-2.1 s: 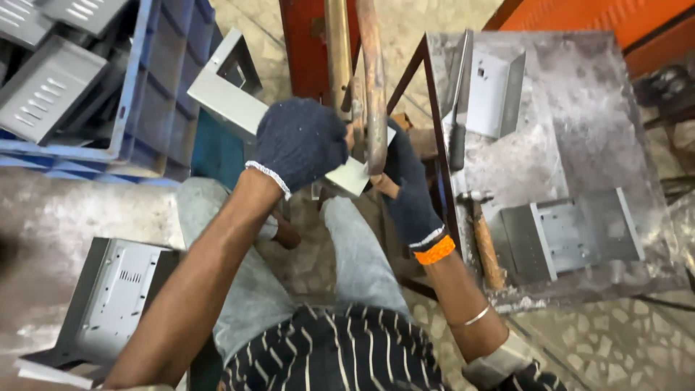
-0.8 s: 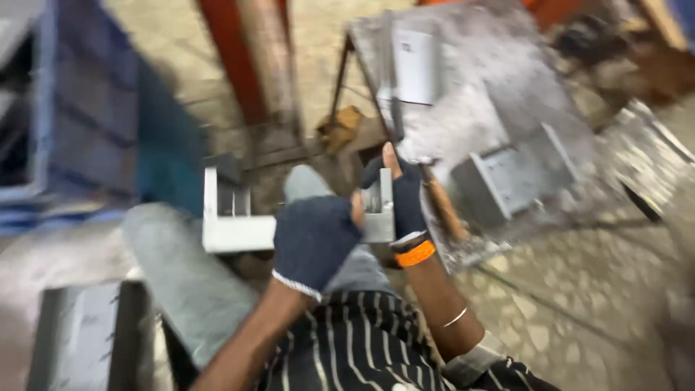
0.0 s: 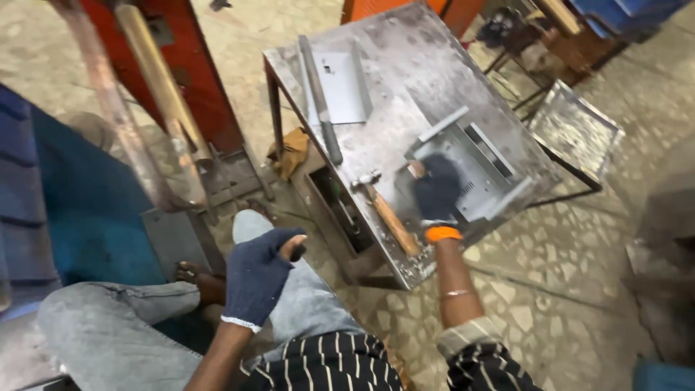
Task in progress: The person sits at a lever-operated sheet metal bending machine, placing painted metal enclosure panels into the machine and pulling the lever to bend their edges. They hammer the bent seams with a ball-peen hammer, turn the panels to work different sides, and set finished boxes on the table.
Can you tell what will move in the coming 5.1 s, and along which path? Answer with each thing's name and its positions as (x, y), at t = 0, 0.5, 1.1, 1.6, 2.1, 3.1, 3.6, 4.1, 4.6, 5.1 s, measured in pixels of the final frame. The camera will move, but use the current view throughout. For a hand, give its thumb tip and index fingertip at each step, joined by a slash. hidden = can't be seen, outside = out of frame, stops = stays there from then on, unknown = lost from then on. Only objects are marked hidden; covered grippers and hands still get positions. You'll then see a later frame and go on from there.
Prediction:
grey perforated enclosure panel: outside outside outside outside outside outside outside outside (326, 69) (253, 156)
grey louvered side plate: outside outside outside outside outside outside outside outside outside (98, 274)
flat file with black handle: (319, 100) (321, 93) (200, 234) (193, 253) (177, 243) (326, 91) (247, 159) stops
left hand: (300, 240)/(304, 235) (146, 215)/(172, 210) (156, 138)/(163, 106) (182, 147)/(203, 145) (158, 114)/(189, 109) unknown
right hand: (414, 164)/(420, 170) (332, 138)/(329, 133) (234, 296)/(248, 230) (240, 270)/(237, 290) (228, 242)/(220, 257) (347, 135)/(352, 116) (271, 214)/(260, 204) (49, 331)/(51, 281) (293, 137)/(306, 114) (282, 179)/(281, 170)

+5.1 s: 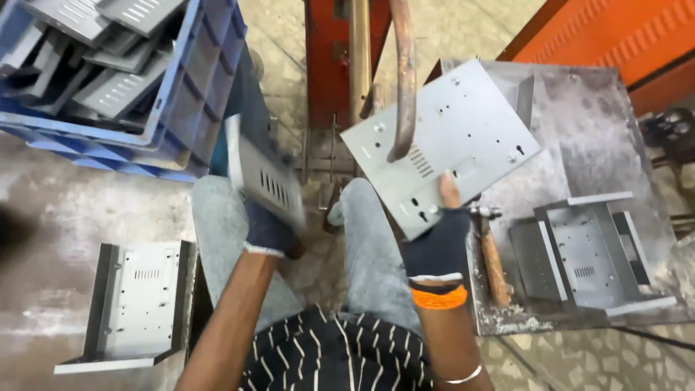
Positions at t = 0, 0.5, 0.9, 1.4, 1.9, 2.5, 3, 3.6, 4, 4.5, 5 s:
grey perforated enclosure panel: (440, 143) (432, 167) (423, 167) (421, 111) (417, 95) (432, 100) (417, 114) (438, 108) (436, 114) (415, 97) (405, 95)
grey louvered side plate: (264, 177) (349, 193) (350, 182) (345, 143) (341, 119) (358, 129) (380, 187) (407, 186) (412, 195) (431, 172) (382, 179)
left hand: (255, 166)/(276, 160) (332, 162)/(342, 166) (329, 145)/(348, 148) (386, 203)/(329, 131) (378, 175)/(324, 113) (379, 188)/(335, 117) (342, 143)/(351, 114) (370, 145)/(383, 135) (375, 158)/(386, 142) (395, 170)/(376, 135) (350, 175)/(339, 137)
right hand: (453, 174)/(447, 166) (414, 209)/(428, 197) (410, 205)/(427, 190) (409, 164)/(406, 148) (388, 158)/(401, 133) (421, 136)/(427, 126) (454, 149)/(451, 135) (465, 140)/(453, 130) (467, 142)/(466, 129) (460, 114)/(456, 100) (441, 125)/(443, 110)

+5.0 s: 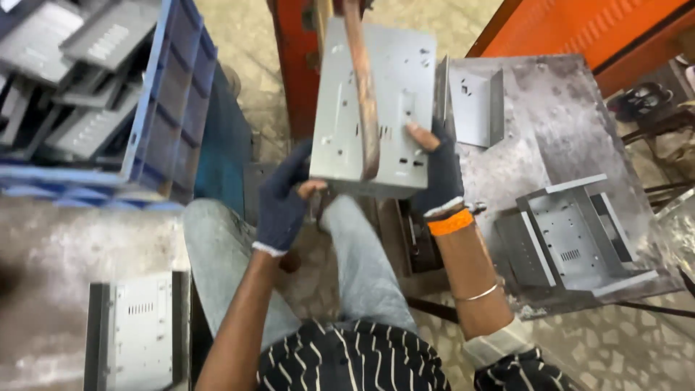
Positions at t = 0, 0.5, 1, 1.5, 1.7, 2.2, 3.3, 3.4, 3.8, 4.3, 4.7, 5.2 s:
grey perforated enclosure panel: (375, 106) (363, 112) (358, 104) (375, 181) (382, 175) (435, 151) (444, 125) (437, 123) (444, 128) (402, 218) (396, 223) (397, 223)
grey louvered side plate: (364, 189) (345, 189) (320, 173) (338, 171) (340, 165) (339, 149) (346, 142) (342, 141) (349, 158) (341, 226) hidden hidden
ball-peen hammer with wooden handle: (484, 251) (484, 251) (484, 251) (484, 251) (484, 251) (484, 251) (484, 251) (484, 251) (484, 251) (484, 251) (474, 237) (430, 312)
left hand: (331, 189)/(316, 153) (305, 173)/(294, 142) (290, 150)/(282, 127) (341, 143)/(316, 123) (348, 142)/(340, 118) (348, 157)/(333, 109) (358, 165)/(343, 111) (357, 154)/(340, 101) (335, 143)/(350, 114) (266, 206)/(287, 188) (345, 198)/(338, 224) (344, 199)/(339, 223)
right hand: (416, 130)/(418, 114) (397, 129)/(404, 122) (395, 126)/(403, 112) (401, 154)/(411, 141) (372, 141)/(374, 165) (376, 130)/(391, 158) (379, 139)/(391, 153) (378, 138)/(391, 144) (386, 137)/(404, 154) (412, 200)/(414, 239) (459, 229)/(478, 220) (407, 301)/(417, 298)

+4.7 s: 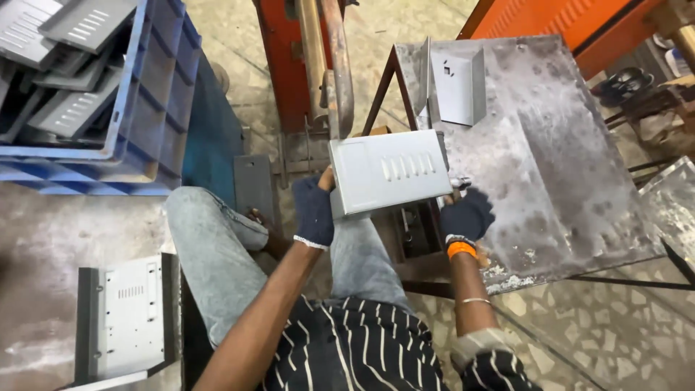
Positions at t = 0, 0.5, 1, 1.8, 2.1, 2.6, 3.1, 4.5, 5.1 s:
grey perforated enclosure panel: (386, 190) (386, 190) (390, 187) (255, 120) (262, 101) (273, 94) (281, 89) (522, 183) (550, 199)
grey louvered side plate: hidden hidden hidden (354, 142) (359, 130) (362, 127) (369, 111) hidden (514, 221)
ball-peen hammer with wooden handle: (464, 206) (421, 265) (373, 264) (479, 216) stops
left hand: (335, 168)/(330, 195) (334, 169)/(330, 193) (332, 172)/(331, 193) (310, 118)/(301, 126) (311, 105)/(309, 104) (320, 96)/(313, 90) (327, 80)/(320, 75) (495, 247)/(501, 228) (421, 213)/(427, 211)
right hand: (449, 201)/(467, 191) (399, 259)/(409, 257) (357, 253)/(363, 234) (388, 149)/(402, 118) (349, 135)/(365, 83) (350, 135)/(365, 91) (381, 97)/(372, 68) (572, 186)/(561, 204) (453, 189)/(460, 183)

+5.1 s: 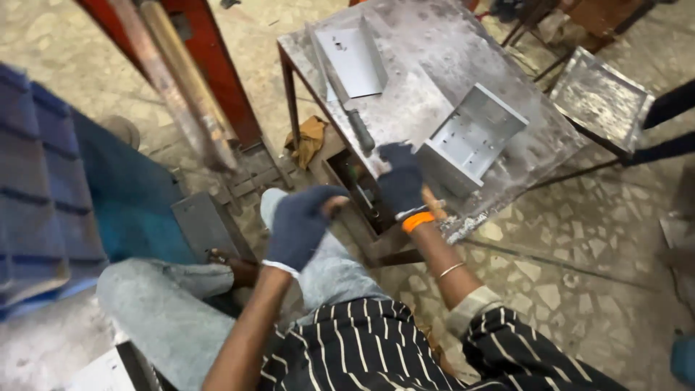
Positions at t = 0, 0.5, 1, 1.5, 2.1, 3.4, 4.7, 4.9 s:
grey perforated enclosure panel: (109, 375) outside outside outside (25, 156) (267, 145) (234, 81) (234, 75)
grey louvered side plate: outside outside outside outside outside (239, 195) (193, 138) (191, 132)
left hand: (334, 201)/(340, 197) (122, 366)/(87, 376) (138, 387)/(128, 390) outside outside (211, 175)/(237, 173) (253, 170)/(175, 132) (253, 169)/(175, 130)
right hand: (368, 161)/(373, 154) (119, 291)/(115, 284) (52, 386)/(43, 379) (27, 324)/(4, 299) (140, 206)/(170, 159) (279, 187)/(281, 173) (268, 119)/(269, 108) (275, 117)/(271, 111)

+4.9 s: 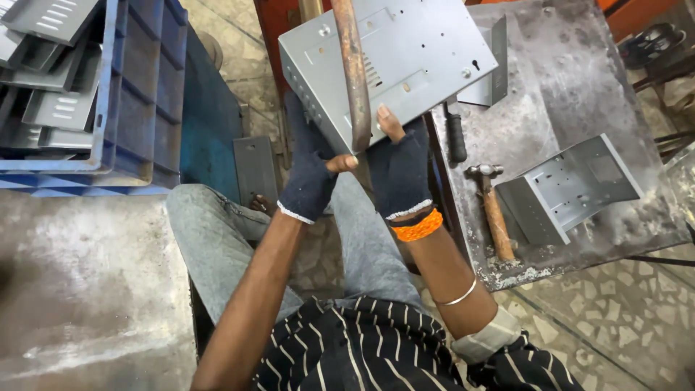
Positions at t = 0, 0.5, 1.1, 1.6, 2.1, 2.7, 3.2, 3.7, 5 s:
grey perforated enclosure panel: (393, 63) (405, 67) (423, 87) (425, 80) (407, 60) (383, 67) (369, 66) (363, 63) (417, 110)
grey louvered side plate: (313, 100) (328, 119) (386, 167) (389, 168) (405, 148) (414, 144) (367, 158) (350, 155) (326, 147)
left hand: (358, 160)/(295, 91) (313, 131)/(284, 94) (339, 129)/(352, 113) (343, 125)/(355, 118) (364, 139)/(352, 103) (370, 150)/(339, 118) (333, 161)/(307, 117) (310, 147)/(289, 111) (325, 130)/(320, 100)
right hand: (393, 111)/(390, 102) (404, 119)/(412, 95) (450, 117)/(452, 102) (443, 125)/(441, 115) (450, 86)/(443, 73) (430, 73)/(422, 59) (411, 89)/(411, 71) (408, 87)/(400, 72) (391, 148)/(392, 132)

